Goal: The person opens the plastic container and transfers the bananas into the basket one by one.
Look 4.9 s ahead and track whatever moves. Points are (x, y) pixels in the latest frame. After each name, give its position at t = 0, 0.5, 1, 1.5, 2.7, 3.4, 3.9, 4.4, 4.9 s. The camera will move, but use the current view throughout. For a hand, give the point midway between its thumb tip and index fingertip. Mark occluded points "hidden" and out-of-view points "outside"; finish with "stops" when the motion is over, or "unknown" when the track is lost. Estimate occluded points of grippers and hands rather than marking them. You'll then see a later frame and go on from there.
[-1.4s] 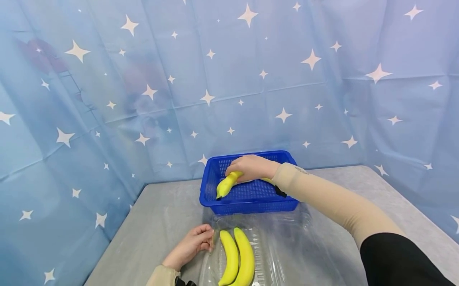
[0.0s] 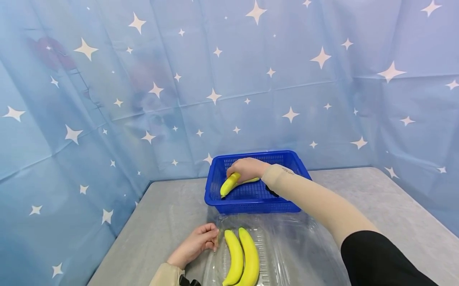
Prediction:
yellow banana: (232, 181) (231, 183) (230, 186) (230, 188) (234, 191) (238, 193) stops
right hand: (237, 183) (236, 183) (237, 187) (236, 189) (239, 194) (242, 193) (239, 191) (236, 183) (231, 184)

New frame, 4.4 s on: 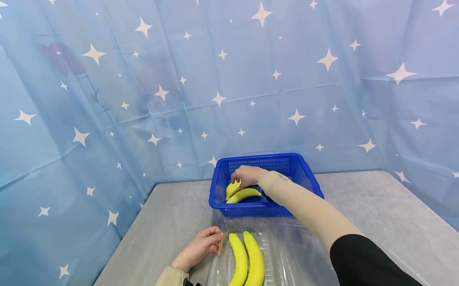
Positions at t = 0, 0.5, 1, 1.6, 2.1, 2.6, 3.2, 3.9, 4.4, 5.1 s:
right hand: (241, 186) (236, 186) (238, 216) (244, 242) (252, 257) (255, 264) (247, 268) (245, 269) (250, 264) (267, 277)

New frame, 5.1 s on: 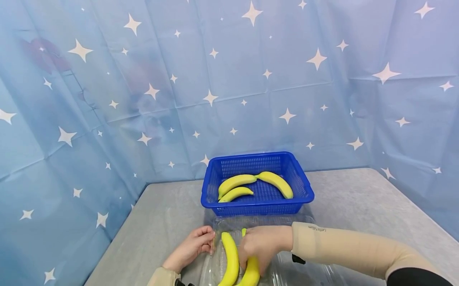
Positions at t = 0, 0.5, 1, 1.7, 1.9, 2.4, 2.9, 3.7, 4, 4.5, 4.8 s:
yellow banana: (253, 261) (253, 261) (247, 258) (240, 240) (239, 238) (236, 231) (239, 215) (237, 195) (239, 185) (240, 173) (242, 165)
right hand: (258, 275) (258, 274) (252, 263) (243, 246) (242, 245) (239, 237) (240, 220) (237, 199) (239, 190) (241, 178) (243, 170)

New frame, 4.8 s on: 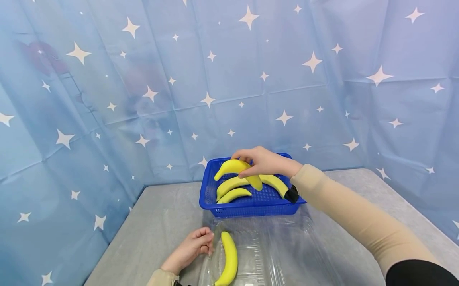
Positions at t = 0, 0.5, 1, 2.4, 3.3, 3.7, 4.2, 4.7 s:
yellow banana: (240, 166) (246, 160) (249, 151) (263, 154) (264, 166) (265, 169) stops
right hand: (241, 171) (246, 162) (248, 153) (262, 153) (263, 165) (264, 167) stops

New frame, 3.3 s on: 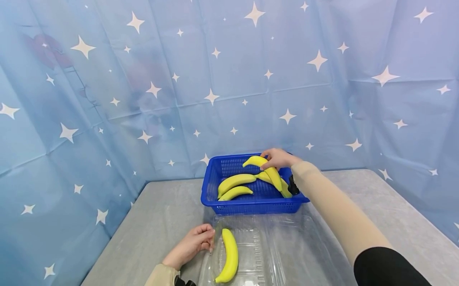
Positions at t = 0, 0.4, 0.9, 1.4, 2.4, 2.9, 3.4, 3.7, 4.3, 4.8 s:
yellow banana: (266, 164) (267, 167) (268, 169) (269, 168) (269, 171) (267, 173) (265, 176) (265, 177) (268, 178) (268, 181)
right hand: (265, 164) (267, 166) (267, 168) (268, 167) (268, 169) (266, 172) (264, 173) (265, 174) (269, 175) (269, 178)

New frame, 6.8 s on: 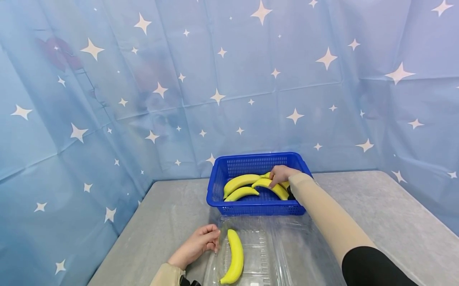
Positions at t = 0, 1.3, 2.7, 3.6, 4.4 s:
right hand: (274, 185) (272, 179) (248, 200) (241, 257) (244, 262)

